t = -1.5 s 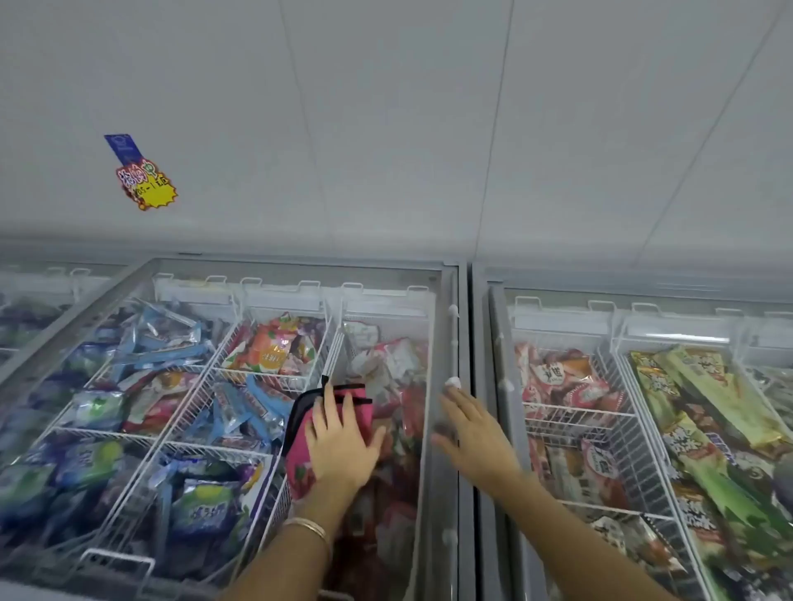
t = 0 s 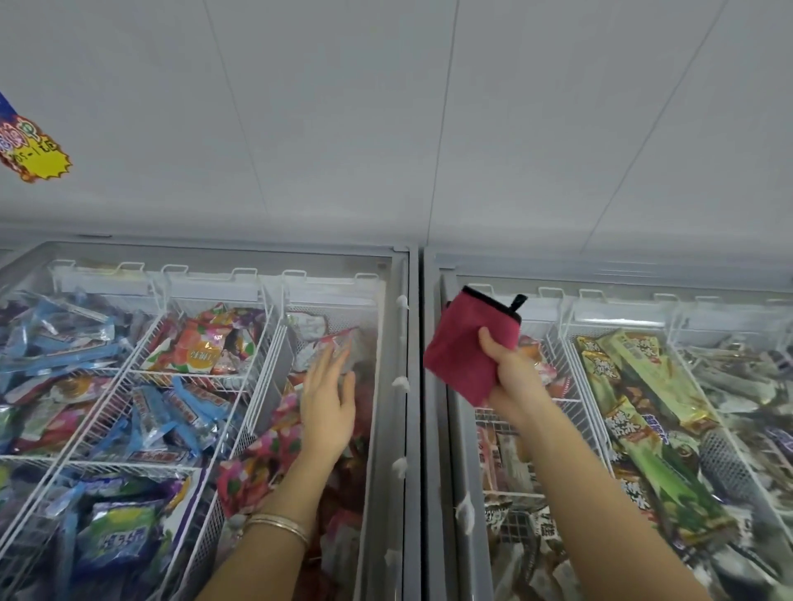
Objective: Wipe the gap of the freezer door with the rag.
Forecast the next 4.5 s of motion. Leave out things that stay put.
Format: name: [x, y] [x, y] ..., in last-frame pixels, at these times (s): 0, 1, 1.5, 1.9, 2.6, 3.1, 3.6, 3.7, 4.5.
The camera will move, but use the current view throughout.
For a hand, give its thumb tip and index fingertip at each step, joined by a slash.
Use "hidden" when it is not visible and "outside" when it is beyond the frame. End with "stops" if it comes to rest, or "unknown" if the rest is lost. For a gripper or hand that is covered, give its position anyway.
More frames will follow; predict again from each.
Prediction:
pink rag with black trim: [471, 346] [441, 323] [445, 357] [453, 416] [459, 540] [460, 554] [455, 481] [451, 457] [442, 352]
left hand: [350, 369]/[350, 348] [364, 395]/[365, 370] [364, 395]/[365, 373] [366, 396]/[365, 369] [365, 394]/[365, 366] [364, 394]/[364, 367] stops
right hand: [474, 334]/[473, 328] [443, 325]/[437, 315] [447, 359]/[431, 357] [449, 420]/[433, 419] [453, 572]/[439, 526] [444, 570]/[440, 523] [448, 484]/[450, 466] [448, 460]/[449, 447] [441, 343]/[441, 339]

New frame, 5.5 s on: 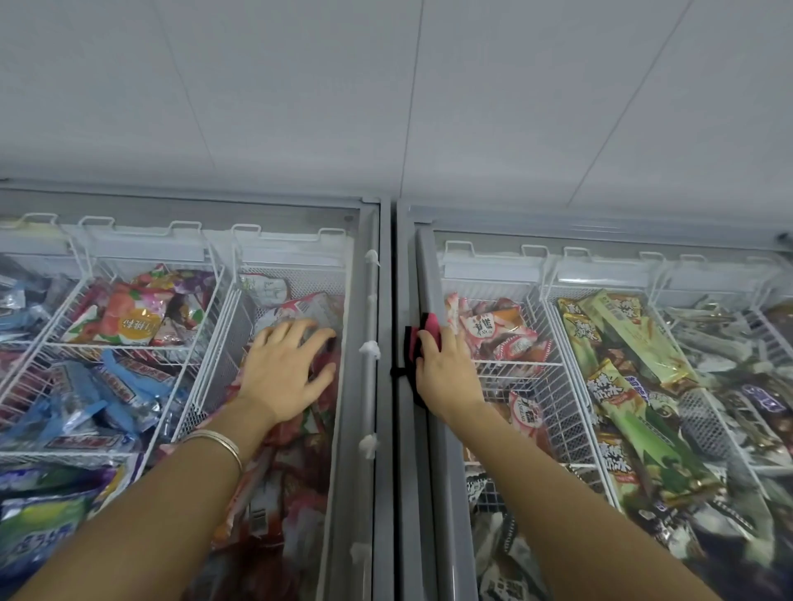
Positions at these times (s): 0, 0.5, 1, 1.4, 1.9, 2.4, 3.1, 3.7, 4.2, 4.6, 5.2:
pink rag with black trim: [421, 353] [427, 417] [427, 473] [448, 378] [394, 257] [367, 261] [376, 320] [353, 419] [348, 486] [340, 527] [351, 451]
left hand: [331, 365]/[325, 340] [328, 363]/[328, 330] [327, 371]/[324, 334] [327, 371]/[319, 344] [327, 370]/[327, 339] [327, 371]/[327, 339] [325, 371]/[324, 341] [313, 360]/[324, 341] stops
right hand: [427, 357]/[424, 329] [431, 440]/[429, 404] [439, 465]/[432, 457] [457, 355]/[450, 336] [403, 232]/[400, 224] [368, 234]/[372, 253] [360, 287]/[368, 300] [330, 400]/[350, 389] [323, 461]/[343, 448] [318, 528]/[343, 499] [330, 452]/[347, 449]

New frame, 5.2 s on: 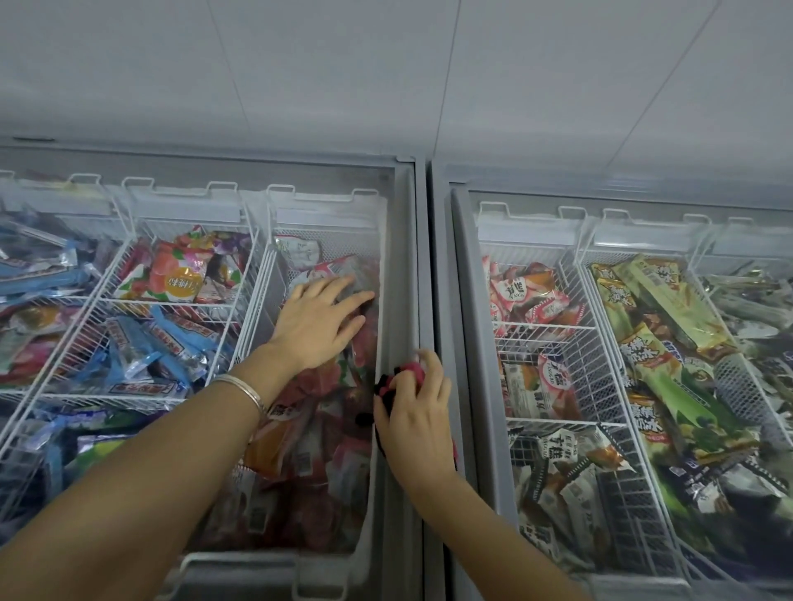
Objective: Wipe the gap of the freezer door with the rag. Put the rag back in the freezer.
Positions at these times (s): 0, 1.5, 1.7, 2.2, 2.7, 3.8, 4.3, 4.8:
pink rag with black trim: [399, 399] [397, 222] [399, 232] [401, 302] [403, 387] [387, 315] [321, 317] [302, 308]
left hand: [361, 316]/[364, 294] [365, 313]/[365, 282] [364, 313]/[365, 282] [355, 307]/[352, 287] [342, 321]/[338, 300] [395, 296]/[411, 306] [309, 299]/[320, 288] [287, 290]/[287, 282]
right hand: [379, 400]/[396, 397] [408, 214]/[411, 202] [411, 224]/[410, 212] [412, 294]/[407, 290] [401, 398]/[401, 380] [392, 305]/[403, 265] [339, 298]/[321, 310] [311, 303]/[306, 301]

